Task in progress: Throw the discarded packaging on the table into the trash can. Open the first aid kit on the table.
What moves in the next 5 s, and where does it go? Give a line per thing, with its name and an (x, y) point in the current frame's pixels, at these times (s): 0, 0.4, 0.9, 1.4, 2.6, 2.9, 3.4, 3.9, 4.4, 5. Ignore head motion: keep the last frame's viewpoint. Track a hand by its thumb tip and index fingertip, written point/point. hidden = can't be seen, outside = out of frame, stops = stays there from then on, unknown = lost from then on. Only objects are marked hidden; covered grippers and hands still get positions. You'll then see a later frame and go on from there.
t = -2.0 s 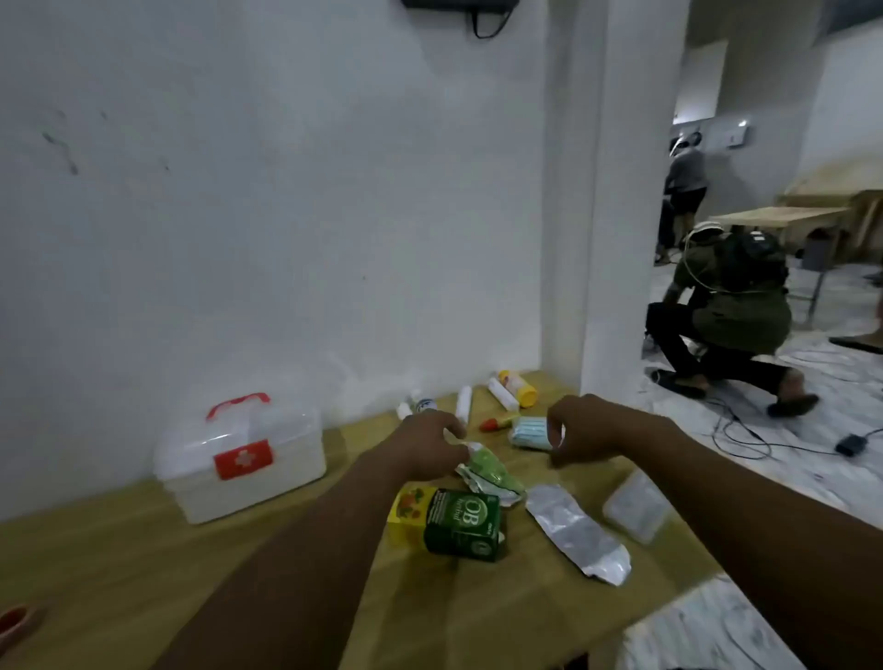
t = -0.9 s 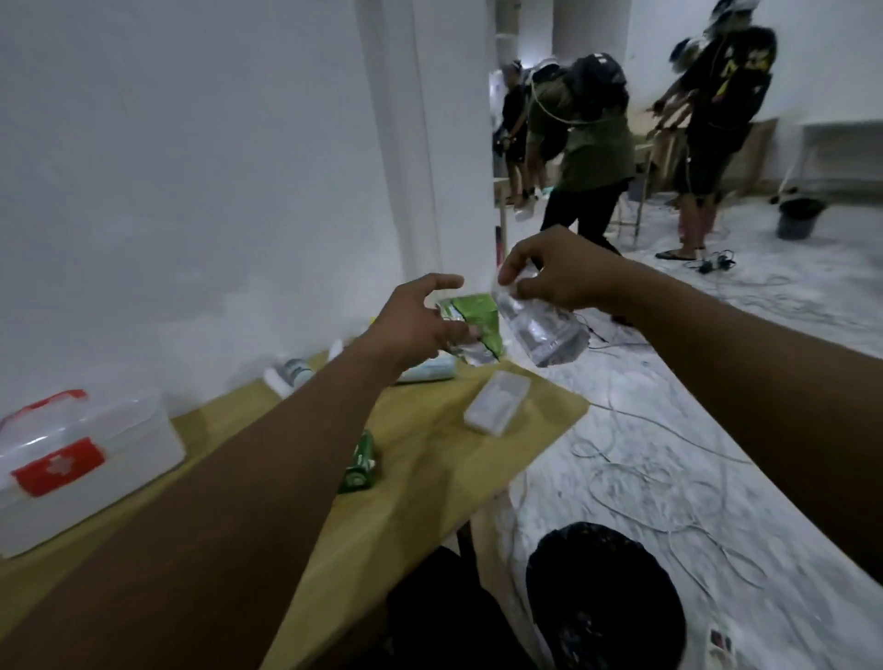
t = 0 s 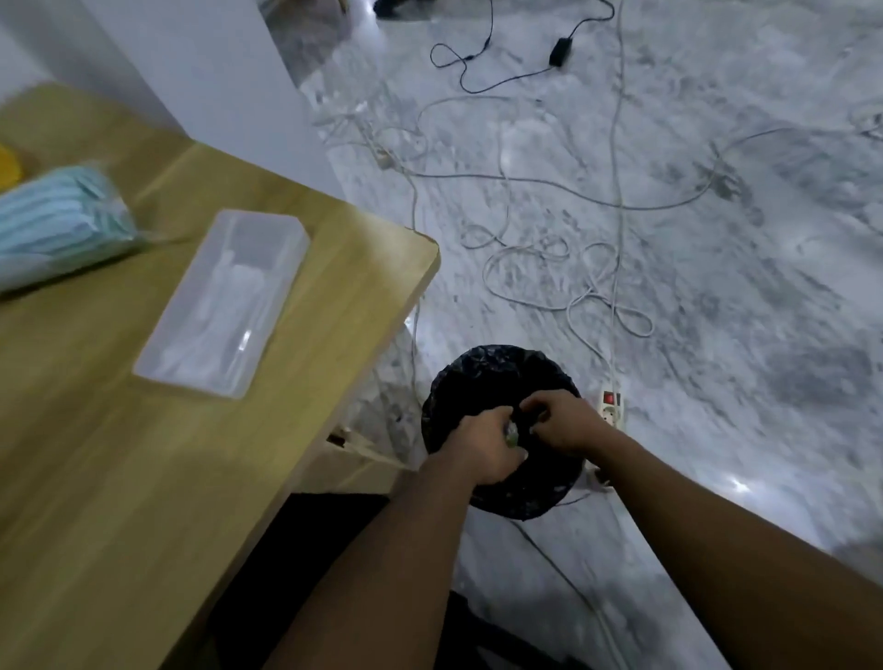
green wrapper: (512, 435) (519, 491) hidden hidden hidden hidden hidden hidden hidden hidden
silver foil wrapper: (450, 487) (486, 498) hidden hidden hidden hidden hidden hidden hidden hidden
left hand: (524, 450)/(513, 413) (549, 398)/(530, 367) unknown
right hand: (536, 428)/(519, 412) (553, 367)/(534, 355) outside unknown

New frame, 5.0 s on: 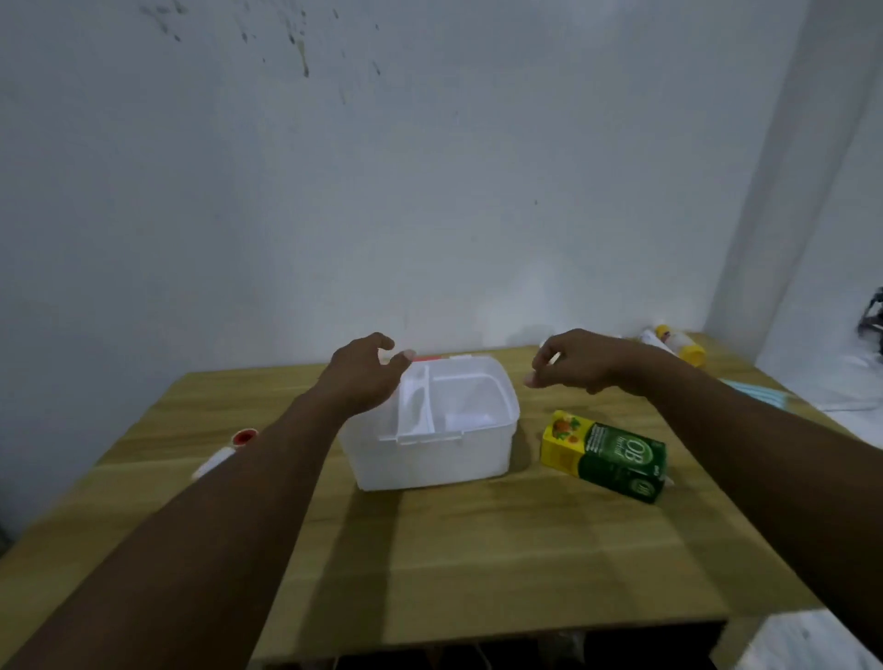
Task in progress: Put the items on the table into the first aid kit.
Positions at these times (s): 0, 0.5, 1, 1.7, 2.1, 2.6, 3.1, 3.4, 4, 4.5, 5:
green and yellow medicine box: (603, 456) (584, 382) (453, 404) (453, 414) (461, 413) stops
pack of blue face masks: (755, 394) (755, 394) (755, 394) (755, 394) (755, 394) (715, 393) (632, 315) (503, 376) (461, 421) hidden hidden
small clear plastic case: (827, 493) (827, 493) (827, 493) (827, 493) (827, 493) (827, 493) (827, 493) (827, 493) (827, 493) (842, 493) (857, 494)
left hand: (409, 349)/(391, 344) (414, 383)/(395, 368) (397, 376)/(388, 362) (403, 371)/(394, 359) (493, 337)/(484, 321) (681, 412)/(665, 394) (554, 323)/(554, 318) (409, 362)/(410, 353) (411, 374)/(406, 361) (494, 345)/(490, 333) (778, 459)/(772, 451)
right hand: (522, 381)/(538, 376) (586, 397)/(583, 357) (463, 410)/(450, 379) (465, 390)/(452, 383) (567, 319)/(553, 317) (724, 412)/(725, 382) (643, 327)/(637, 297) (513, 370)/(494, 350) (459, 426)/(469, 415) (551, 344)/(543, 346) outside/(847, 472)

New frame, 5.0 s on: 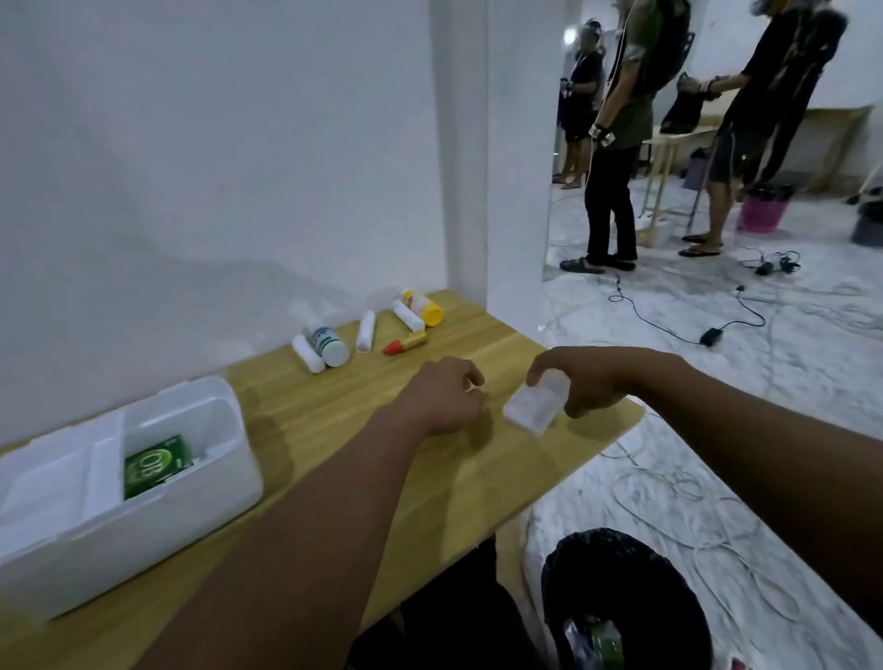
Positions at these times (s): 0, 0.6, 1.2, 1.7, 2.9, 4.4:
small clear plastic case: (537, 401) (384, 357) (152, 438) (157, 452) hidden hidden
white bottle with green label: (326, 343) (326, 343) (326, 343) (326, 343) (335, 350) (170, 377)
yellow bottle with white cap: (422, 307) (422, 307) (422, 307) (422, 307) (422, 307) (205, 402)
left hand: (483, 394)/(483, 386) (284, 347)/(295, 343) (45, 444)/(57, 424) (43, 453)/(61, 430) (335, 316)/(325, 308) (188, 378)/(156, 344)
right hand: (576, 411)/(532, 384) (384, 382)/(385, 341) (161, 452)/(153, 399) (168, 412)/(183, 411) (415, 285)/(422, 288) (205, 429)/(200, 384)

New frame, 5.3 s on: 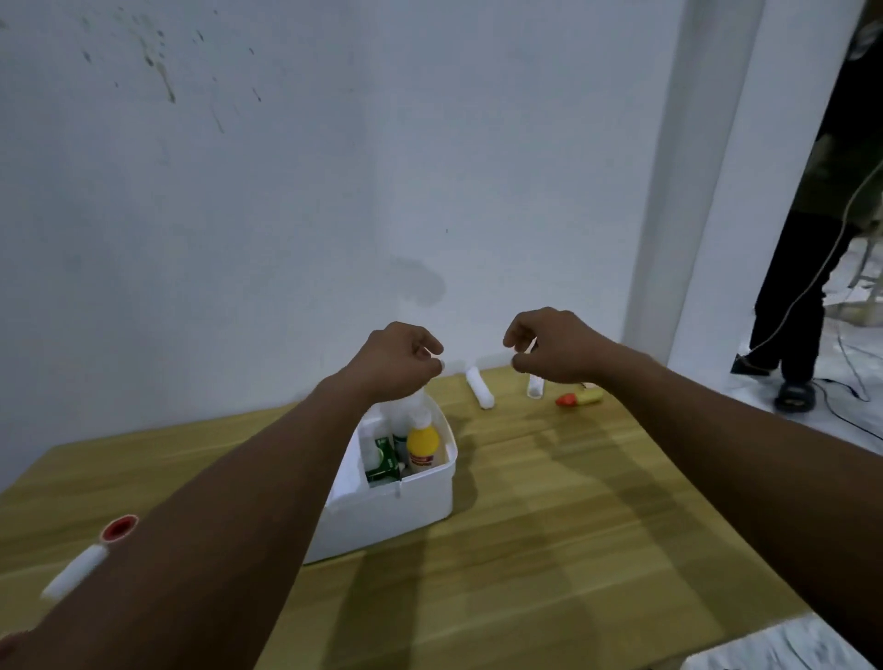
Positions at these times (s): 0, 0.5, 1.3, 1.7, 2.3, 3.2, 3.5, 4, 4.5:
small bottle with red cap: (579, 397) (568, 400) (393, 376) (399, 452) (406, 468) stops
long white bandage roll: (479, 387) (479, 387) (479, 387) (479, 387) (479, 387) (506, 356) (519, 358) (537, 372) (481, 350)
long white bandage roll: (535, 383) (535, 383) (535, 383) (535, 383) hidden hidden (532, 354) (544, 361) (448, 325)
long white bandage roll: (579, 367) (579, 367) (579, 367) (579, 367) (579, 367) (579, 367) (585, 371) (528, 360) (440, 345)
left hand: (441, 361)/(442, 351) (519, 380)/(515, 371) (363, 364)/(360, 349) (354, 387)/(352, 374) (390, 374)/(388, 359) (448, 359)/(447, 349) (452, 356)/(451, 349) (462, 359)/(460, 352) (390, 349)/(389, 341)
right hand: (516, 362)/(507, 347) (560, 396)/(569, 400) (392, 375)/(390, 360) (395, 444)/(388, 436) (411, 372)/(414, 363) (510, 369)/(527, 368) (527, 373)/(537, 367) (552, 386)/(554, 374) (477, 335)/(468, 326)

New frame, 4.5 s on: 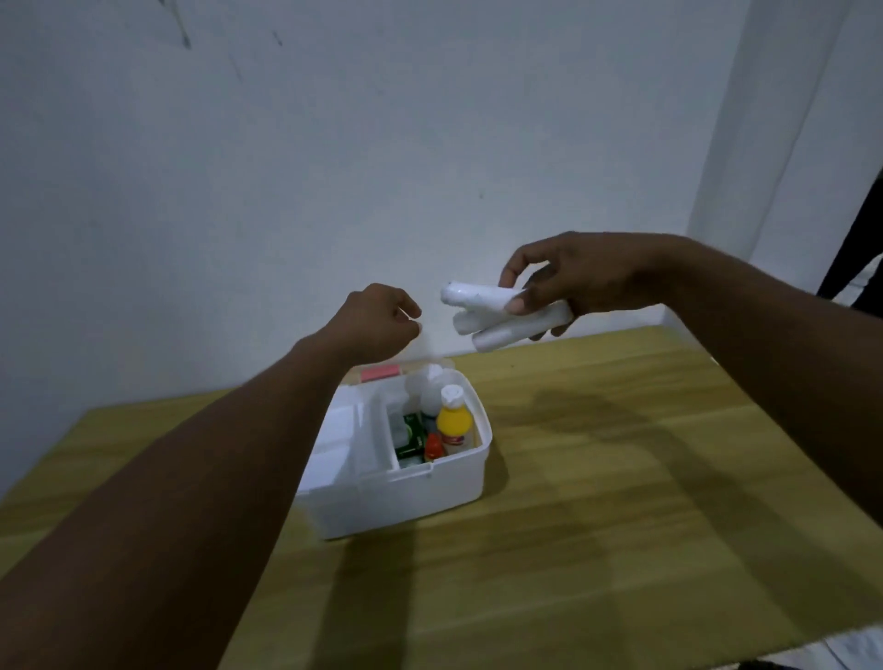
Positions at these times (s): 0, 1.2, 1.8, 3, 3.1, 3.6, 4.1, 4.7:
long white bandage roll: (521, 327) (434, 430) (407, 438) stops
long white bandage roll: (486, 298) (448, 409) (439, 424) stops
short white gauze roll: hidden hidden hidden (113, 534) (113, 534) (99, 545) stops
short white gauze roll: hidden hidden (114, 632) (114, 632) (114, 632) (114, 632) (114, 632) (62, 636)
red tape roll: hidden hidden hidden (74, 569) (72, 568) hidden hidden (52, 579)
left hand: (420, 323)/(418, 314) (360, 361)/(361, 347) (255, 367)/(258, 352) (65, 581)/(59, 563) (64, 579)/(50, 562) (80, 569)/(71, 529) (102, 560)/(103, 517) (40, 591)/(29, 576)
right hand: (517, 311)/(506, 300) (453, 425)/(437, 396) (300, 375)/(311, 351) (147, 510)/(144, 508) (149, 515)/(146, 504) (127, 539)/(114, 533) (135, 623)/(113, 599) (49, 658)/(98, 621)

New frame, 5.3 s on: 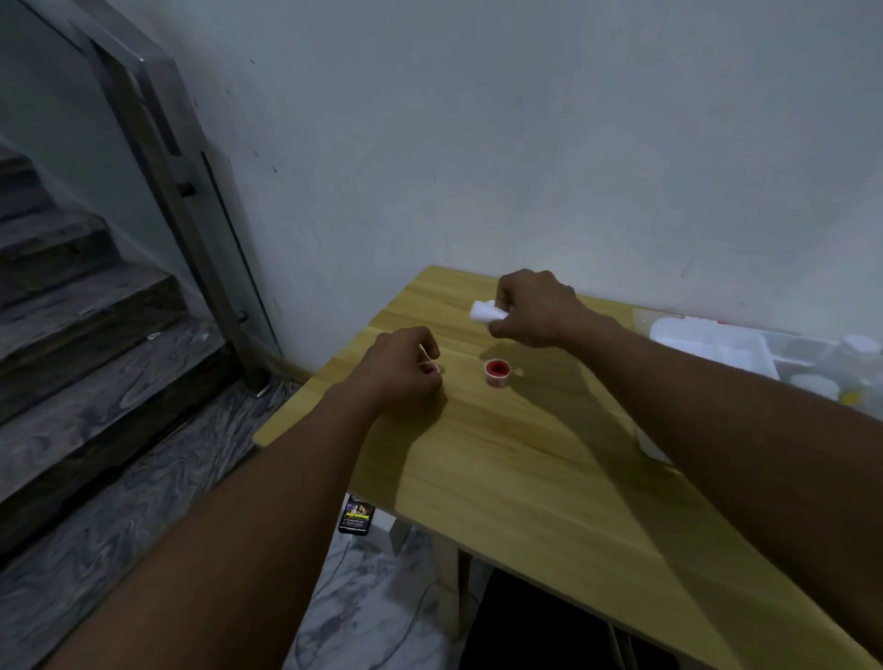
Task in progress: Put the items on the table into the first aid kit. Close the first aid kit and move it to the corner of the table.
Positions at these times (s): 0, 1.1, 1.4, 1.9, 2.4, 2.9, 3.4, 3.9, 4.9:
white first aid kit with red latch: (752, 370) (752, 370) (752, 370) (752, 370) (752, 370) (752, 370) (790, 414) (839, 427) (846, 433)
short white gauze roll: (487, 312) (696, 390) (691, 386) (704, 382) (704, 382) (704, 382) (704, 382) hidden hidden
red tape roll: (497, 372) (575, 331) (654, 304) (712, 328) (698, 340) (694, 342) (694, 342) (694, 342) hidden
red tape roll: (432, 369) hidden hidden hidden hidden (671, 352) (671, 352) (671, 352) hidden
left hand: (437, 373)/(435, 361) (588, 341)/(580, 337) (655, 315)/(657, 307) (716, 341)/(713, 324) (702, 344)/(695, 340) (683, 273)/(627, 300) (677, 275)/(656, 296) (669, 264)/(664, 313) (737, 325)/(681, 353)
right hand: (489, 330)/(499, 311) (722, 407)/(716, 390) (717, 405)/(692, 374) (806, 335)/(794, 333) (830, 338)/(819, 337) (874, 293)/outside (864, 322)/(851, 322) outside outside

